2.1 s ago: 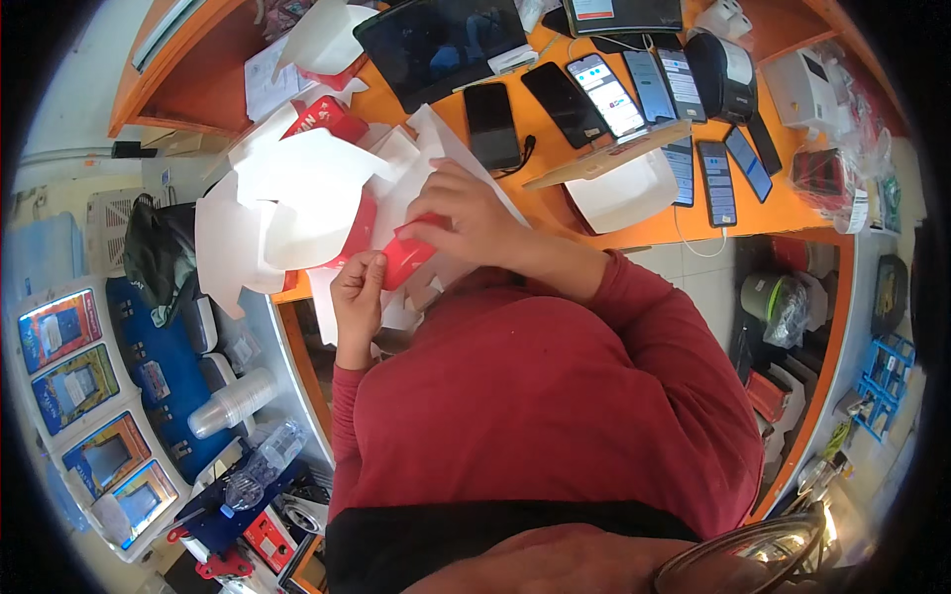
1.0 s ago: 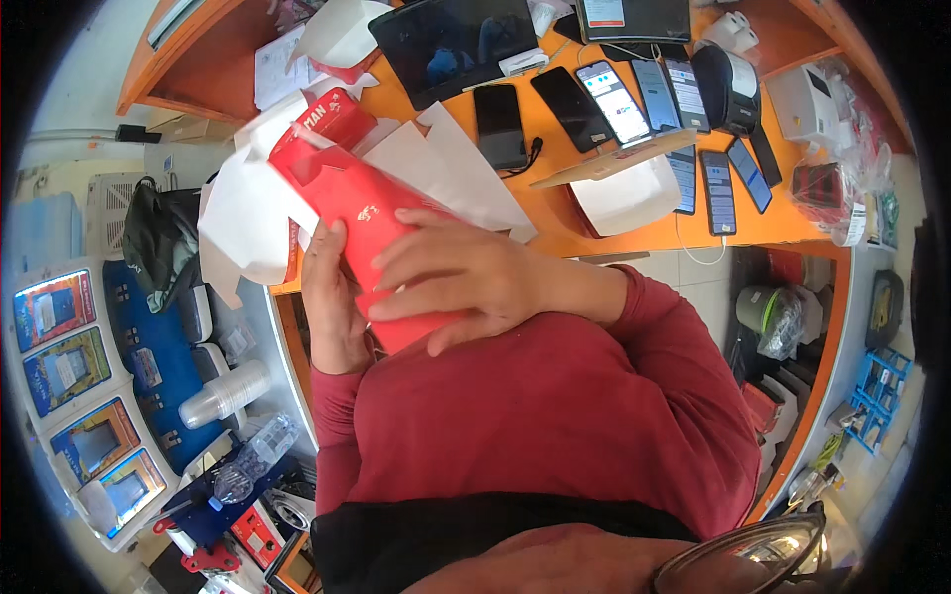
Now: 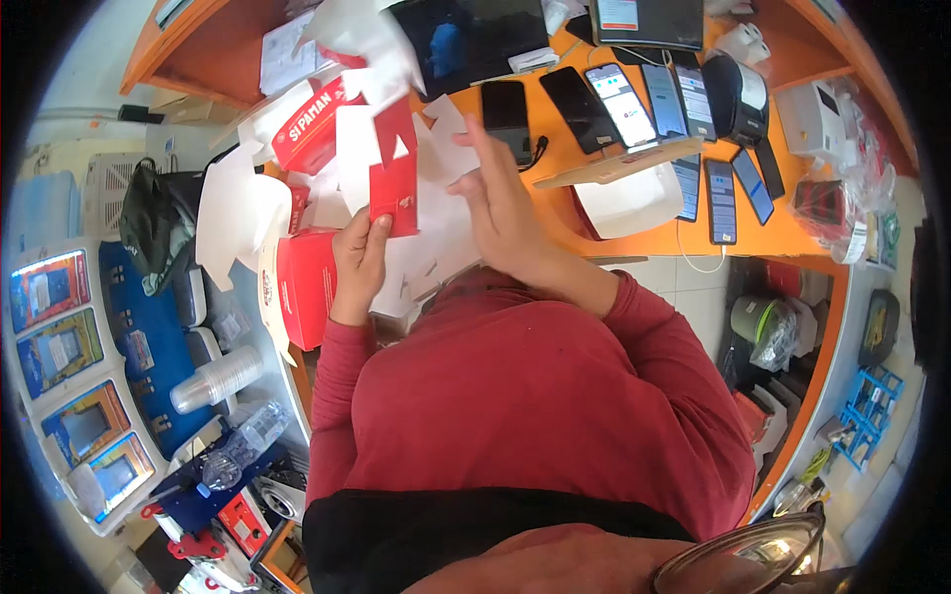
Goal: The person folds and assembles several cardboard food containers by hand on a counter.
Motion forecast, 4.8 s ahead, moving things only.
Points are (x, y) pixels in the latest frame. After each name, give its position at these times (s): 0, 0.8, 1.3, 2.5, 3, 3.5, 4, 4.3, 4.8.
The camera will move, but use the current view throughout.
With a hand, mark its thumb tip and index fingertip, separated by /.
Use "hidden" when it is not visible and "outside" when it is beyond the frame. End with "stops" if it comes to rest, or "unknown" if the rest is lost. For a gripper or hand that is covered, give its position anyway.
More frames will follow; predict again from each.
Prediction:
red and white cardboard food box: (389, 171) (410, 206) (409, 223) (450, 220) (430, 228) (460, 262) (469, 246) (447, 208) (431, 178)
left hand: (380, 218)/(386, 203) (385, 246)/(391, 232) (390, 231)/(398, 211) (438, 220)/(443, 209) (339, 205)/(326, 186) (402, 265)/(399, 272) (423, 249)/(415, 265) (377, 296)/(340, 202) (422, 286)/(315, 182)
right hand: (470, 177)/(467, 122) (420, 189)/(425, 159) (420, 200)/(418, 197) (464, 211)/(461, 192) (482, 225)/(487, 162) (498, 253)/(504, 203) (495, 229)/(502, 198) (505, 186)/(496, 171) (508, 229)/(529, 104)

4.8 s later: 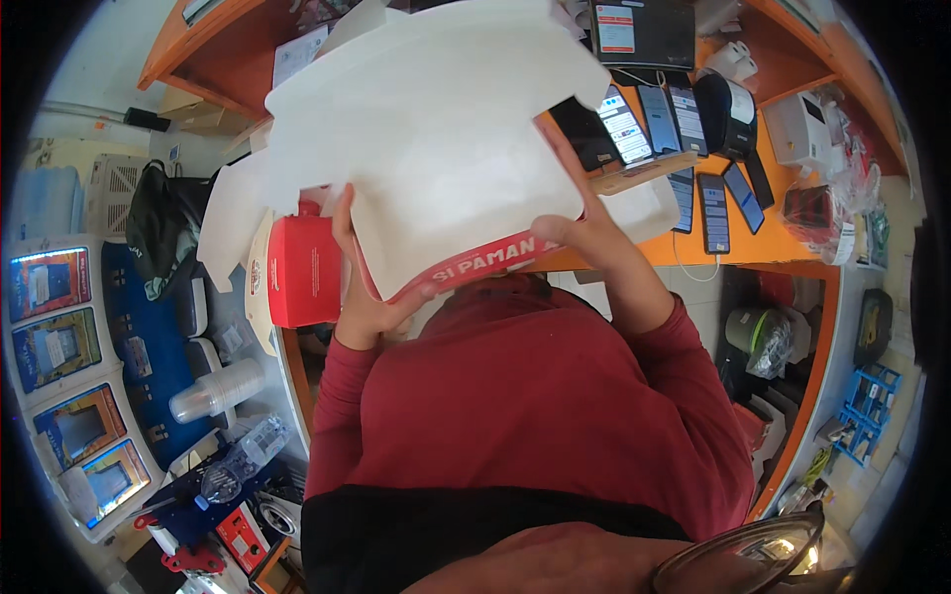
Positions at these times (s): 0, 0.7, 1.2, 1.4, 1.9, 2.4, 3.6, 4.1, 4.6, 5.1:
red and white cardboard food box: (453, 186) (761, 286) (627, 184) (632, 186) (630, 193) (627, 192) (629, 196) (631, 182) (610, 183) (621, 192)
left hand: (442, 290)/(338, 187) (598, 263)/(623, 237) (564, 240)/(578, 228) (564, 243)/(580, 230) (565, 237)/(570, 231) (565, 232)/(567, 231) (574, 247)/(583, 242) (565, 235)/(569, 236) (562, 220)/(563, 225) (563, 229)/(555, 202)
right hand: (528, 230)/(541, 120) (745, 286)/(747, 276) (587, 217)/(584, 208) (588, 220)/(585, 211) (583, 223)/(578, 215) (581, 223)/(577, 218) (580, 222)/(582, 224) (598, 194)/(612, 195) (657, 165)/(654, 171) (658, 188)/(676, 179)

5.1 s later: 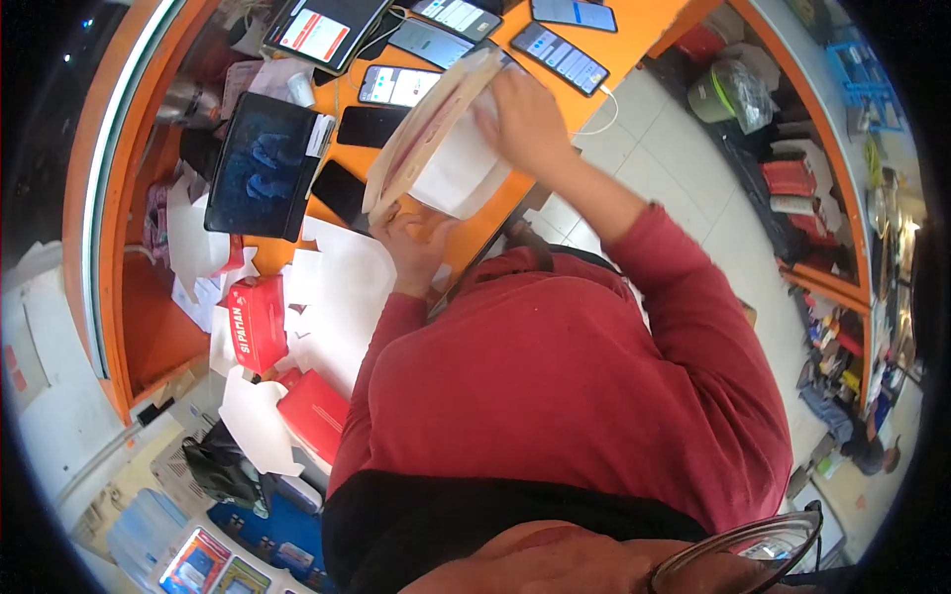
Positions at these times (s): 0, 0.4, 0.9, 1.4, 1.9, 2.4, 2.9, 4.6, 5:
red and white cardboard food box: (450, 148) (449, 151) (468, 220) (489, 234) (490, 237) (482, 248) (461, 213) (465, 138) (465, 138)
red and white cardboard food box: hidden (445, 215) (473, 273) (493, 285) (495, 291) (483, 300) (490, 275) hidden hidden
red and white cardboard food box: (314, 416) (314, 416) (314, 416) (314, 416) (314, 416) (314, 416) (314, 416) (303, 437) (318, 430)
left hand: (449, 219)/(416, 213) (474, 237)/(392, 192) (480, 284)/(420, 210) (479, 309)/(441, 232) (479, 311)/(450, 237) (485, 298)/(441, 228) (473, 299)/(384, 219) (320, 415)/(279, 436) (330, 432)/(304, 447)
right hand: (471, 113)/(479, 85) (450, 201)/(442, 183) (462, 227)/(459, 216) (467, 204)/(460, 188) (463, 211)/(464, 217) (444, 229)/(457, 228) (490, 173)/(477, 179) (396, 287)/(368, 277) (367, 351)/(343, 350)

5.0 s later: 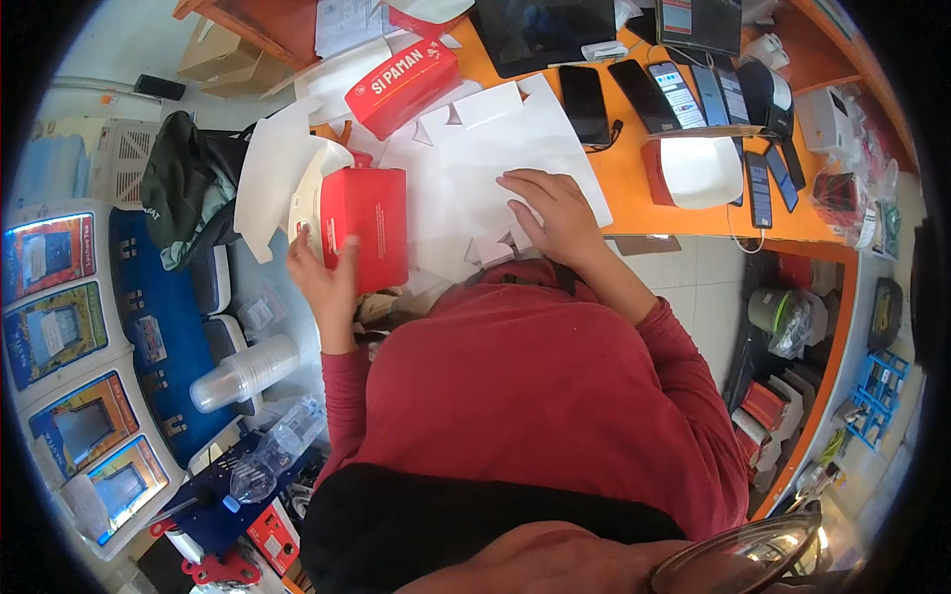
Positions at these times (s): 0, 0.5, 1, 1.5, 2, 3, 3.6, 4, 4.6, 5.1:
red and white cardboard food box: (695, 169) (695, 169) (695, 169) (695, 169) (695, 169) hidden hidden (703, 255) (712, 265) (719, 273)
red and white cardboard food box: hidden hidden hidden hidden hidden hidden hidden (679, 267) (688, 281) (708, 292)
red and white cardboard food box: (354, 227) (367, 179) (405, 182) (660, 158) (819, 272) (705, 157) (712, 171) (720, 191) (730, 209) (740, 219)
left hand: (353, 243)/(298, 234) (305, 258)/(326, 258) (382, 229)/(379, 215) (621, 172)/(642, 180) (661, 202)/(678, 193) (642, 194)/(659, 182) (652, 209)/(665, 206) (689, 234)/(691, 230) (699, 262)/(701, 257) (675, 229)/(676, 225)
right hand: (517, 206)/(505, 183) (505, 211)/(490, 188) (554, 210)/(546, 182) (647, 259)/(643, 226) (781, 249)/(781, 245) (662, 168)/(662, 167) (666, 173)/(663, 172) (707, 202)/(702, 199) (720, 228)/(713, 230) (781, 243)/(751, 230)

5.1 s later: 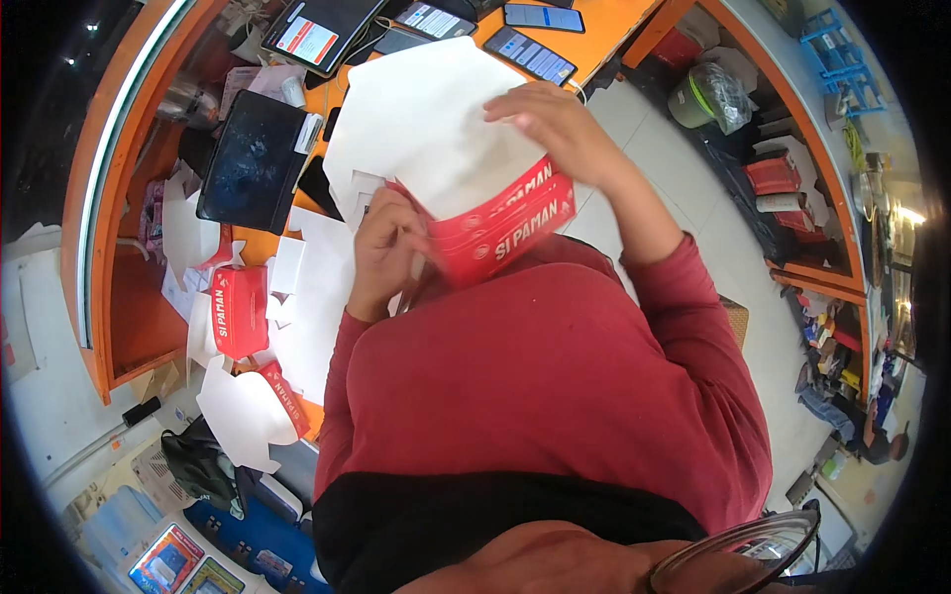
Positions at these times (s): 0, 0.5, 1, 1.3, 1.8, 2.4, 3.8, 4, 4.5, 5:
red and white cardboard food box: (498, 220) (488, 228) (446, 204) hidden hidden hidden hidden hidden hidden hidden
red and white cardboard food box: (508, 245) (490, 259) (454, 224) hidden hidden hidden hidden hidden hidden hidden
red and white cardboard food box: (461, 156) (473, 164) (402, 133) (438, 78) (432, 85) stops
red and white cardboard food box: hidden hidden hidden (326, 296) (332, 299) (332, 323) (272, 394) (268, 390) (284, 357) (344, 344)
left hand: (426, 236)/(419, 235) (391, 216)/(399, 219) (403, 200)/(386, 196) (387, 252)/(360, 224) (401, 329)/(383, 311) (333, 328)/(344, 325) (267, 354)/(283, 324) (272, 352)/(288, 330) (306, 340)/(333, 323) (362, 354)/(373, 342)
right hand: (518, 119)/(500, 135) (581, 178)/(557, 191) (489, 177)/(479, 156) (493, 122)/(479, 116) (420, 239)/(401, 229) (368, 269)/(353, 256) (351, 414)/(319, 389) (350, 403)/(315, 384) (349, 344)/(313, 332) (363, 290)/(344, 265)

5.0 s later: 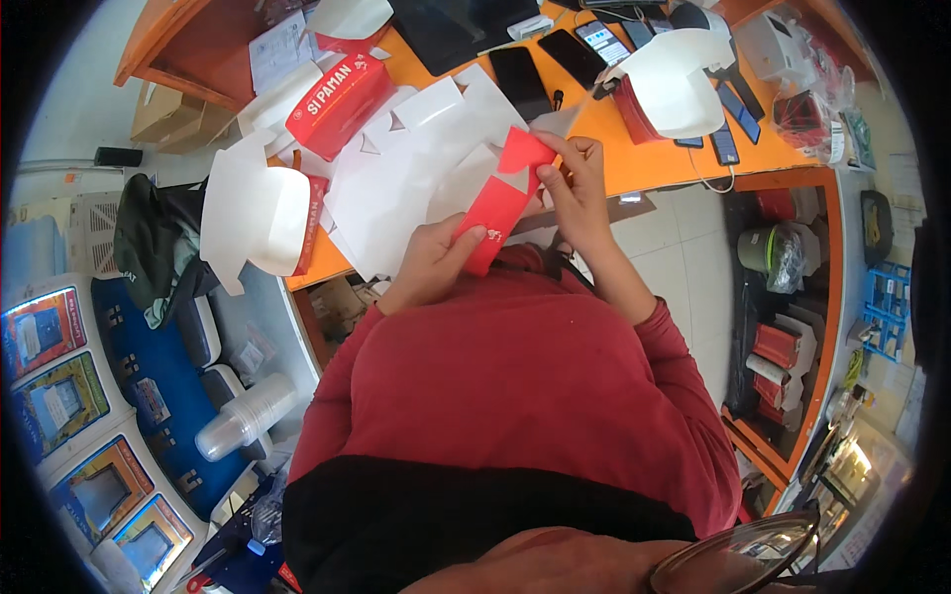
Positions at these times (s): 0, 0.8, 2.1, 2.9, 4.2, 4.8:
red and white cardboard food box: (498, 200) (493, 215) (550, 234) (610, 198) (648, 135) (553, 118)
left hand: (477, 227)/(483, 226) (502, 275)/(505, 243) (476, 222)/(472, 210) (539, 179)/(524, 181) (620, 232)/(520, 112) (569, 191)/(462, 134)
right hand: (538, 172)/(540, 138) (517, 240)/(514, 236) (582, 235)/(592, 181) (642, 181)/(637, 152) (692, 183)/(667, 109) (570, 191)/(556, 162)

